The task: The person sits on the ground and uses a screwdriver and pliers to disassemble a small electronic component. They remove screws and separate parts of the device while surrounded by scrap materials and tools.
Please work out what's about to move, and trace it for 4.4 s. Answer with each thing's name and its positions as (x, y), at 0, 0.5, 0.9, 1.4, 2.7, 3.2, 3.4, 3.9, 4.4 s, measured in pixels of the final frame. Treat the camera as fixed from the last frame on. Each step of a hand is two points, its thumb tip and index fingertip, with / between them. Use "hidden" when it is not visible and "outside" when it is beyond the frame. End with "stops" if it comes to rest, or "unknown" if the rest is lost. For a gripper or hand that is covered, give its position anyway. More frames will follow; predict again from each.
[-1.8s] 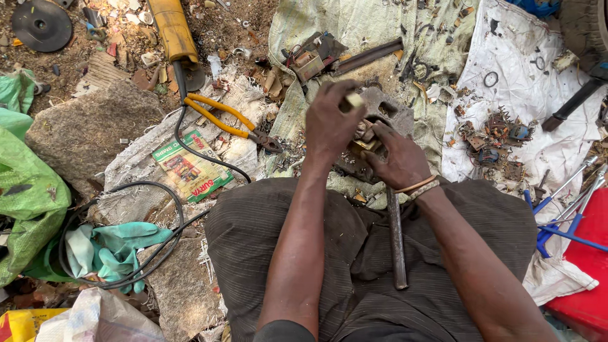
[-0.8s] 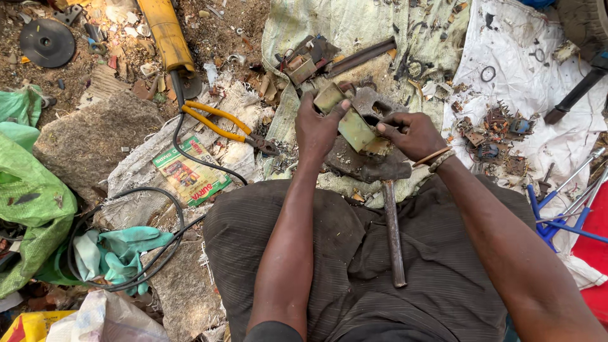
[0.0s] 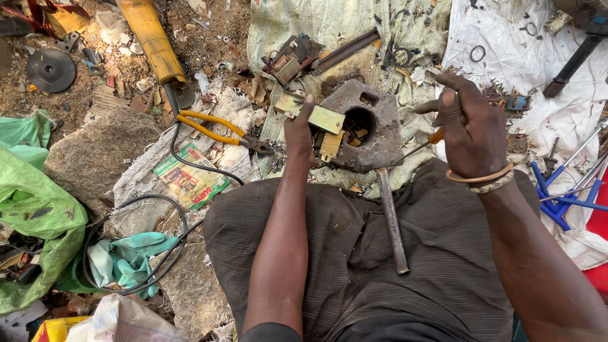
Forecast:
brass-coloured metal bracket: (312, 114) (307, 112) (302, 108) (305, 110) (303, 108) (296, 112) stops
orange-handled screwdriver: (432, 140) (411, 177) (394, 194) (398, 194) (391, 182) (377, 177) (382, 176) (379, 166) (406, 131)
left hand: (313, 99)/(314, 106) (320, 115)/(324, 129) (318, 113)/(319, 124) (323, 112)/(320, 118) (322, 109)/(319, 117) (320, 109)/(319, 114) (319, 108)/(319, 114) (321, 110)/(320, 116) (321, 111)/(323, 120)
right hand: (442, 95)/(440, 79) (418, 204)/(419, 184) (403, 214)/(406, 198) (406, 214)/(408, 200) (402, 203)/(398, 183) (376, 196)/(379, 177) (385, 195)/(385, 175) (391, 194)/(383, 163) (420, 141)/(409, 133)

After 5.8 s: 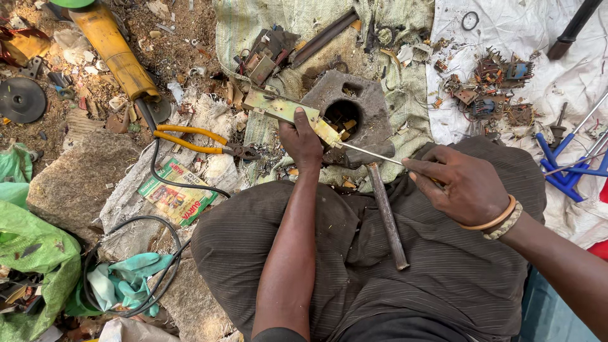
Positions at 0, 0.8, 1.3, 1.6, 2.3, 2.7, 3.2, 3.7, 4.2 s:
orange-handled screwdriver: (399, 162) (388, 178) (388, 174) (392, 163) (384, 183) (375, 183) (394, 174) (392, 166) (393, 166)
right hand: (415, 178)/(405, 165) (402, 200)/(391, 182) (407, 199)/(394, 178) (417, 188)/(396, 165) (396, 201)/(389, 186) (379, 201)/(377, 185) (405, 186)/(398, 172) (401, 177)/(393, 169) (428, 188)/(404, 170)

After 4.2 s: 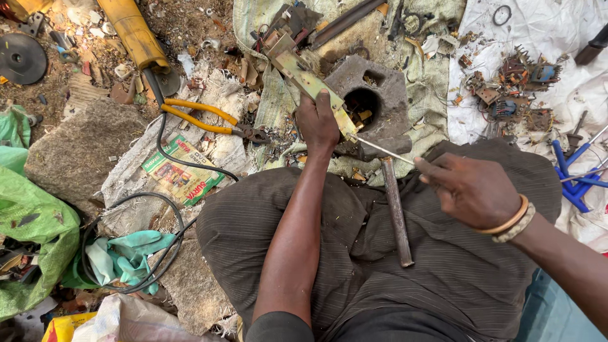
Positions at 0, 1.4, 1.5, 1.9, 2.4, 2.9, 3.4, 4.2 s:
orange-handled screwdriver: (411, 162) (402, 157) (409, 147) (416, 141) (410, 140) (423, 165) (400, 184) (402, 135)
right hand: (446, 189)/(423, 168) (415, 171)/(407, 158) (431, 156)/(411, 145) (464, 161)/(432, 138) (446, 155)/(422, 134) (442, 192)/(426, 166) (419, 211)/(408, 187) (423, 155)/(409, 139)

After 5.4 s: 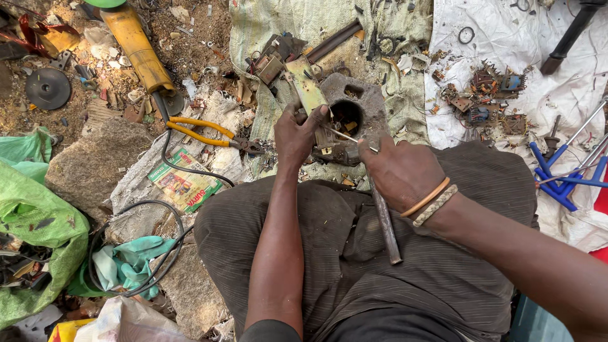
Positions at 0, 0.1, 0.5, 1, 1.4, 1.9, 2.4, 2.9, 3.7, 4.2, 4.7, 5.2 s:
brass-coloured metal bracket: (309, 91) (305, 87) (306, 85) (304, 87) (306, 82) (304, 73) (291, 76) (295, 75) (289, 75) (284, 75) stops
orange-handled screwdriver: (366, 145) (363, 138) (361, 147) (359, 157) (366, 161) (379, 163) (380, 159) (378, 148) (375, 129) (344, 126) (345, 128) (359, 156)
grey laminated metal core block: (323, 136) (324, 134) (325, 134) (329, 129) (329, 130) (329, 119) (325, 115) (325, 118) (323, 112) (318, 117) (315, 115) (315, 112)
left hand: (325, 108)/(303, 102) (322, 105)/(309, 109) (322, 100)/(311, 110) (317, 92)/(310, 108) (320, 95)/(312, 104) (324, 90)/(314, 95) (312, 87)/(307, 92) (314, 87)/(307, 95) (297, 86)/(295, 89) (293, 89)/(289, 87) (293, 85)/(288, 85) (289, 83)/(287, 87)
right hand: (379, 167)/(369, 142) (375, 159)/(368, 141) (352, 121)/(370, 111) (375, 180)/(358, 152) (379, 188)/(369, 160) (397, 190)/(382, 164) (399, 189)/(382, 159) (367, 130)/(381, 135) (394, 134)/(377, 127) (377, 136)/(385, 140) (366, 143)/(380, 147) (372, 172)/(355, 146)

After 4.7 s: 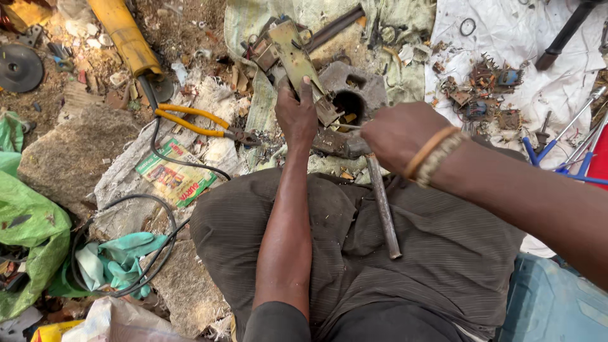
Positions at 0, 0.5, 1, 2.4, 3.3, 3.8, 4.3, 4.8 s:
brass-coloured metal bracket: (296, 65) (293, 64) (294, 65) (297, 91) (295, 109) (291, 114) (287, 111) (303, 110)
orange-handled screwdriver: (361, 127) (376, 156) (352, 136) (383, 151) (440, 128) (450, 141) stops
metal-handled hammer: (380, 190) (380, 190) (380, 190) (380, 190) (380, 190) (400, 179) (372, 156) (397, 151)
grey laminated metal core block: (326, 111) (325, 108) (326, 110) (330, 116) (319, 115) (311, 118) (317, 115) (324, 112)
left hand: (306, 79)/(299, 78) (301, 76)/(297, 80) (300, 78)/(297, 80) (305, 91)/(293, 93) (284, 105)/(282, 104) (277, 110)/(276, 107) (283, 108)/(283, 109) (284, 107)/(284, 108)
right hand: (384, 144)/(397, 148) (388, 174)/(371, 146) (373, 157)/(370, 142) (391, 160)/(389, 155) (431, 147)/(443, 138) (391, 195)/(399, 166) (363, 177)/(381, 141) (381, 169)/(402, 136)

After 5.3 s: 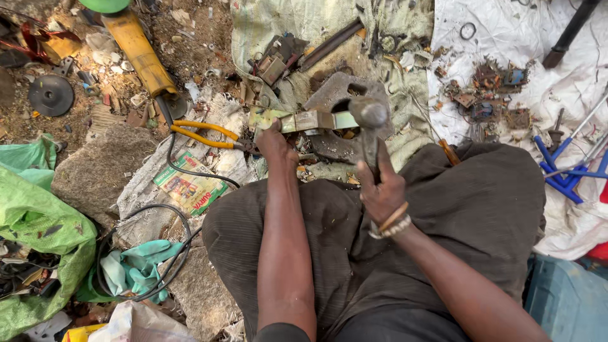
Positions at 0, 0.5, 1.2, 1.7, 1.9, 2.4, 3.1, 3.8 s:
brass-coloured metal bracket: (296, 121) (313, 113) (351, 95) (355, 100) (353, 96) (349, 86) (367, 107) (408, 133)
metal-handled hammer: (371, 147) (386, 191) (384, 196) stops
grey laminated metal core block: (312, 121) (313, 113) (327, 111) (328, 119) (327, 116) (322, 107) (252, 99) (280, 135)
left hand: (278, 118)/(276, 120) (272, 118)/(275, 126) (342, 132)/(315, 101) (349, 133)/(321, 100) (347, 130)/(317, 96) (341, 122)/(313, 89) (280, 102)/(237, 97) (341, 151)/(324, 117)
right hand: (356, 160)/(374, 133) (384, 179)/(374, 171) (381, 183)/(389, 167) (381, 82)/(379, 99) (380, 76)/(374, 98) (370, 87)/(367, 96) (448, 93)/(439, 95) (473, 128)/(465, 123)

